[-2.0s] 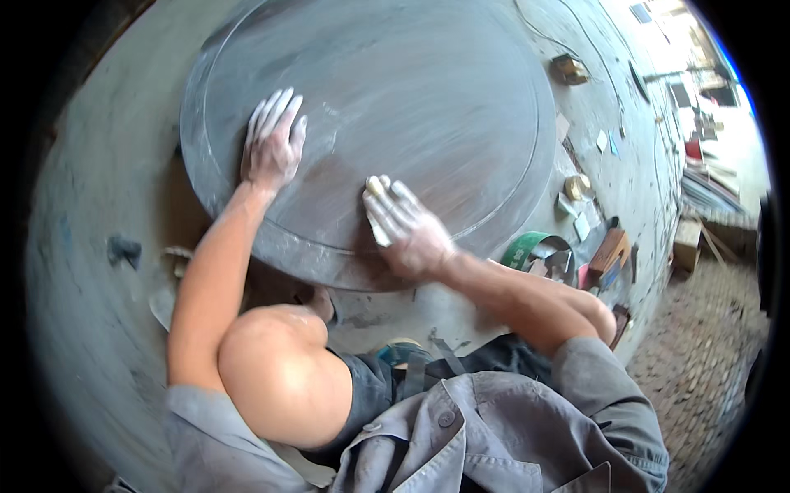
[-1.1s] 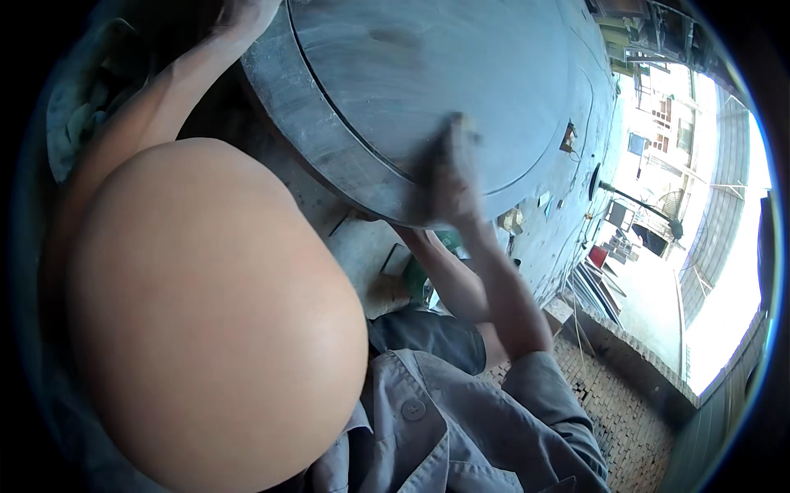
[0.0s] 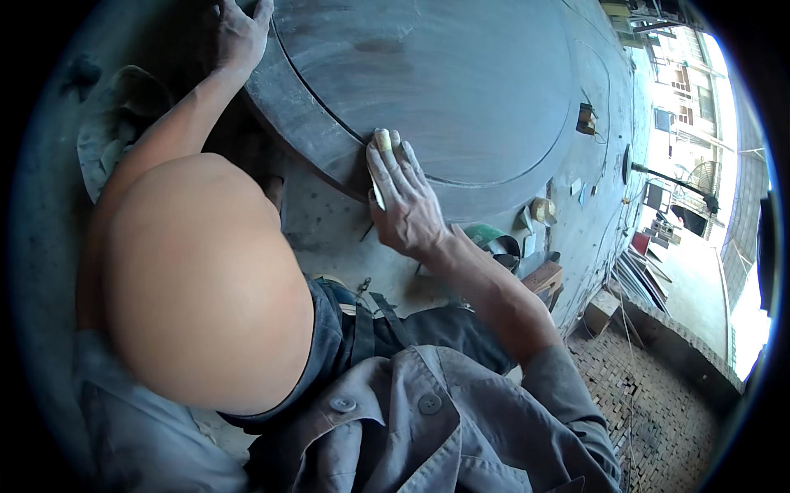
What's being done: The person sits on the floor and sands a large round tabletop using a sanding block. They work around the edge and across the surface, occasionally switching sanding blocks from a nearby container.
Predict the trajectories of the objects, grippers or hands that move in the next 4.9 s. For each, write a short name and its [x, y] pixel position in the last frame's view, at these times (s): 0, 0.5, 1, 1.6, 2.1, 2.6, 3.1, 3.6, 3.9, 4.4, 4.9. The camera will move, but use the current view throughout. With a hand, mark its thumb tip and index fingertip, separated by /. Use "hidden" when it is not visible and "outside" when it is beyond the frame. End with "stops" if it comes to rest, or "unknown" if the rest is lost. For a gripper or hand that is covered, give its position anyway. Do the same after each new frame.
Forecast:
folded pale sandpaper: [380, 185] [439, 197] [395, 184] [428, 162] [374, 150] [325, 150] [399, 130] [402, 114] [383, 105] [404, 87] [285, 73]
right hand: [385, 200]/[378, 150] [428, 204]/[423, 163] [399, 198]/[391, 151] [405, 174]/[406, 129] [372, 169]/[371, 122] [330, 169]/[324, 114] [395, 145]/[390, 102] [395, 130]/[399, 88] [378, 119]/[376, 74] [398, 107]/[402, 66] [288, 95]/[290, 48]

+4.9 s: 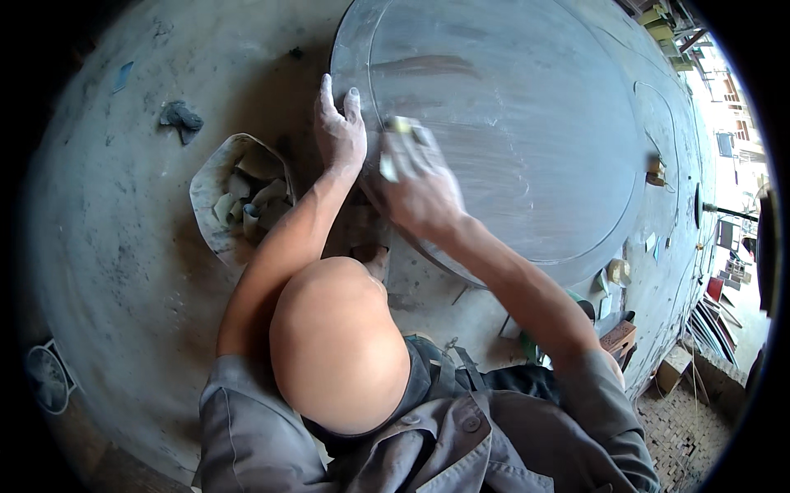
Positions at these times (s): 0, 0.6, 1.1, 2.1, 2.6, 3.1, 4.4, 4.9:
folded pale sandpaper: [390, 160] [479, 144] [504, 134] [353, 138] [398, 247] [419, 263] [528, 310] [466, 285]
left hand: [355, 90]/[326, 76] [345, 91]/[317, 84] [346, 90]/[321, 84] [338, 90]/[319, 85] [327, 82]/[308, 76] [328, 87]/[309, 80] [327, 84]/[305, 79] [322, 82]/[304, 77]
right hand: [394, 180]/[393, 137] [477, 160]/[474, 123] [493, 151]/[494, 116] [361, 153]/[360, 112] [407, 262]/[406, 218] [421, 279]/[423, 236] [510, 312]/[518, 279] [466, 296]/[473, 257]

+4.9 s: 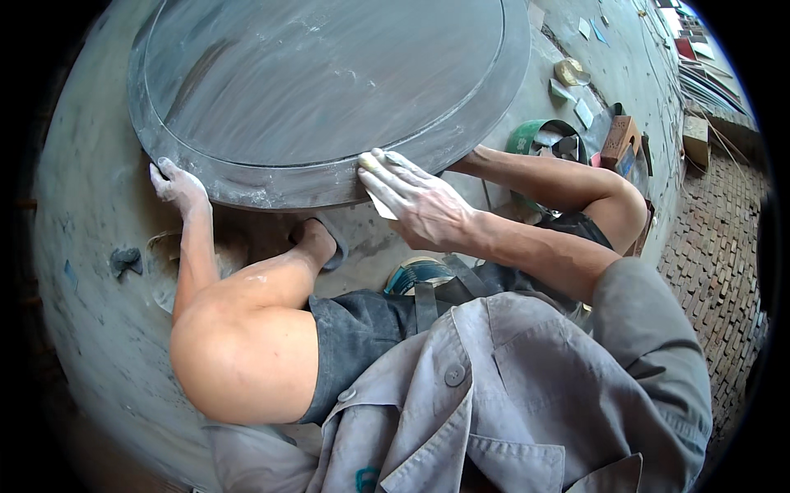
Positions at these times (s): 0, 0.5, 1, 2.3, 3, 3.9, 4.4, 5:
folded pale sandpaper: [383, 200] [458, 173] [497, 157] [428, 200] [359, 220] [339, 221] [242, 204] [222, 208]
left hand: [160, 157]/[152, 163] [156, 158]/[149, 165] [159, 154]/[153, 161] [160, 156]/[151, 164] [164, 155]/[155, 162] [164, 161]/[159, 156] [290, 194]/[278, 177] [283, 193]/[263, 173]
right hand: [393, 208]/[369, 170] [466, 187]/[438, 158] [501, 164]/[484, 130] [426, 209]/[394, 181] [374, 220]/[339, 194] [338, 222]/[300, 197] [263, 209]/[227, 181] [228, 208]/[199, 182]

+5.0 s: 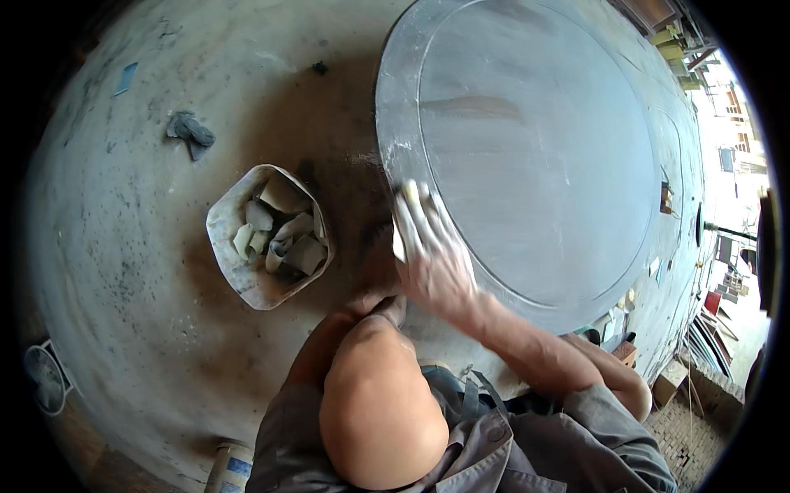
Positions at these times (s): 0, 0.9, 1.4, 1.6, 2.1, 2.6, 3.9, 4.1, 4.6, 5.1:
folded pale sandpaper: [400, 234] [394, 127] [403, 182] [408, 148] [412, 137] [435, 259] [407, 232] [381, 77] [424, 4] [367, 137]
left hand: [415, 248]/[412, 217] [410, 258]/[412, 239] [413, 255]/[415, 236] [409, 257]/[410, 239] [411, 254]/[416, 235] [410, 256]/[415, 239] [408, 261]/[414, 244] [410, 259]/[415, 240] [413, 259]/[419, 240] [409, 259]/[413, 241]
right hand: [402, 238]/[402, 191] [395, 154]/[394, 112] [401, 193]/[400, 146] [403, 174]/[396, 126] [421, 151]/[391, 119] [441, 239]/[407, 226] [422, 208]/[405, 211] [408, 104]/[385, 100] [431, 18]/[421, 17] [404, 163]/[392, 164]

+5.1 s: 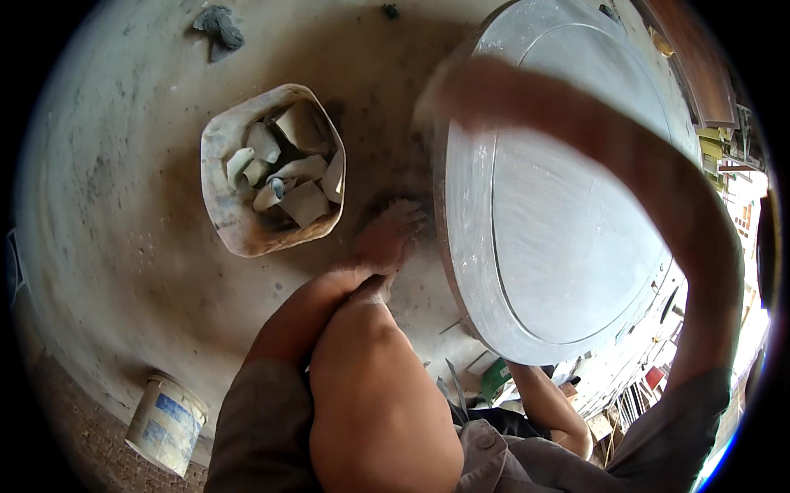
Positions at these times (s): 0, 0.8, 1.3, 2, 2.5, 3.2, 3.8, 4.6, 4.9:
folded pale sandpaper: [427, 101] [439, 78] [428, 193] [478, 360] [462, 252] [410, 145] [398, 158] [411, 91] [418, 113]
left hand: [408, 240]/[417, 224] [409, 244]/[419, 225] [412, 238]/[421, 219] [410, 234]/[416, 218] [435, 206]/[470, 224] [424, 126]/[420, 120] [411, 121]/[407, 117] [439, 64]/[435, 62] [443, 81]/[429, 80]
right hand: [457, 145]/[442, 140] [473, 51]/[455, 44] [454, 248]/[449, 238] [491, 375]/[484, 363] [461, 284]/[455, 261] [626, 383]/[632, 367] [636, 377]/[640, 358] [621, 380]/[623, 364] [622, 377]/[625, 361]

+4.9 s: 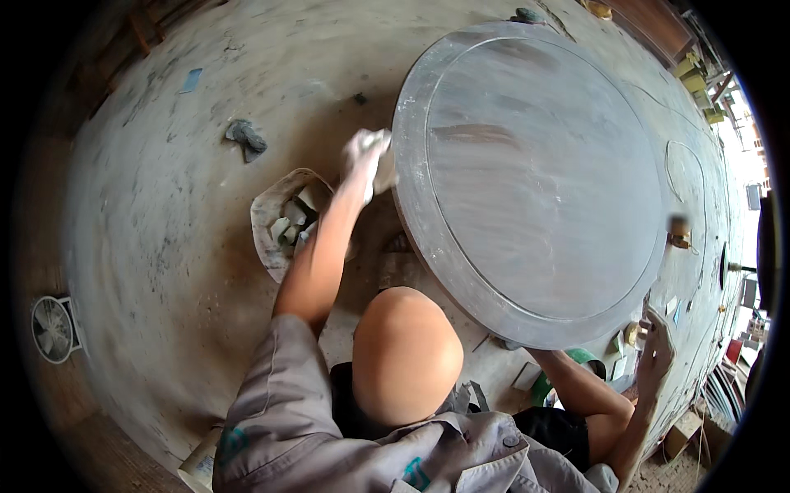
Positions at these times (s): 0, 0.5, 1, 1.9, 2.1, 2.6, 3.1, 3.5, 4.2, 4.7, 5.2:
folded pale sandpaper: [383, 166] [405, 254] [394, 236] [409, 262] [439, 313] [476, 330] [474, 339] [489, 364] [453, 341] [444, 338] [449, 335]
left hand: [391, 138]/[383, 141] [400, 214]/[392, 223] [393, 207]/[385, 212] [408, 229]/[404, 229] [422, 273]/[417, 277] [448, 296]/[442, 301] [468, 314]/[462, 321] [497, 348]/[492, 347] [493, 219]/[502, 199] stops
right hand: [653, 330]/[650, 313] [649, 331]/[646, 313] [638, 328]/[633, 310] [578, 377]/[578, 361] [580, 371]/[577, 356] [578, 369]/[578, 353] [552, 372]/[553, 356] [485, 369]/[489, 358] [468, 334]/[462, 328] [468, 323]/[462, 320] [466, 322]/[461, 319]

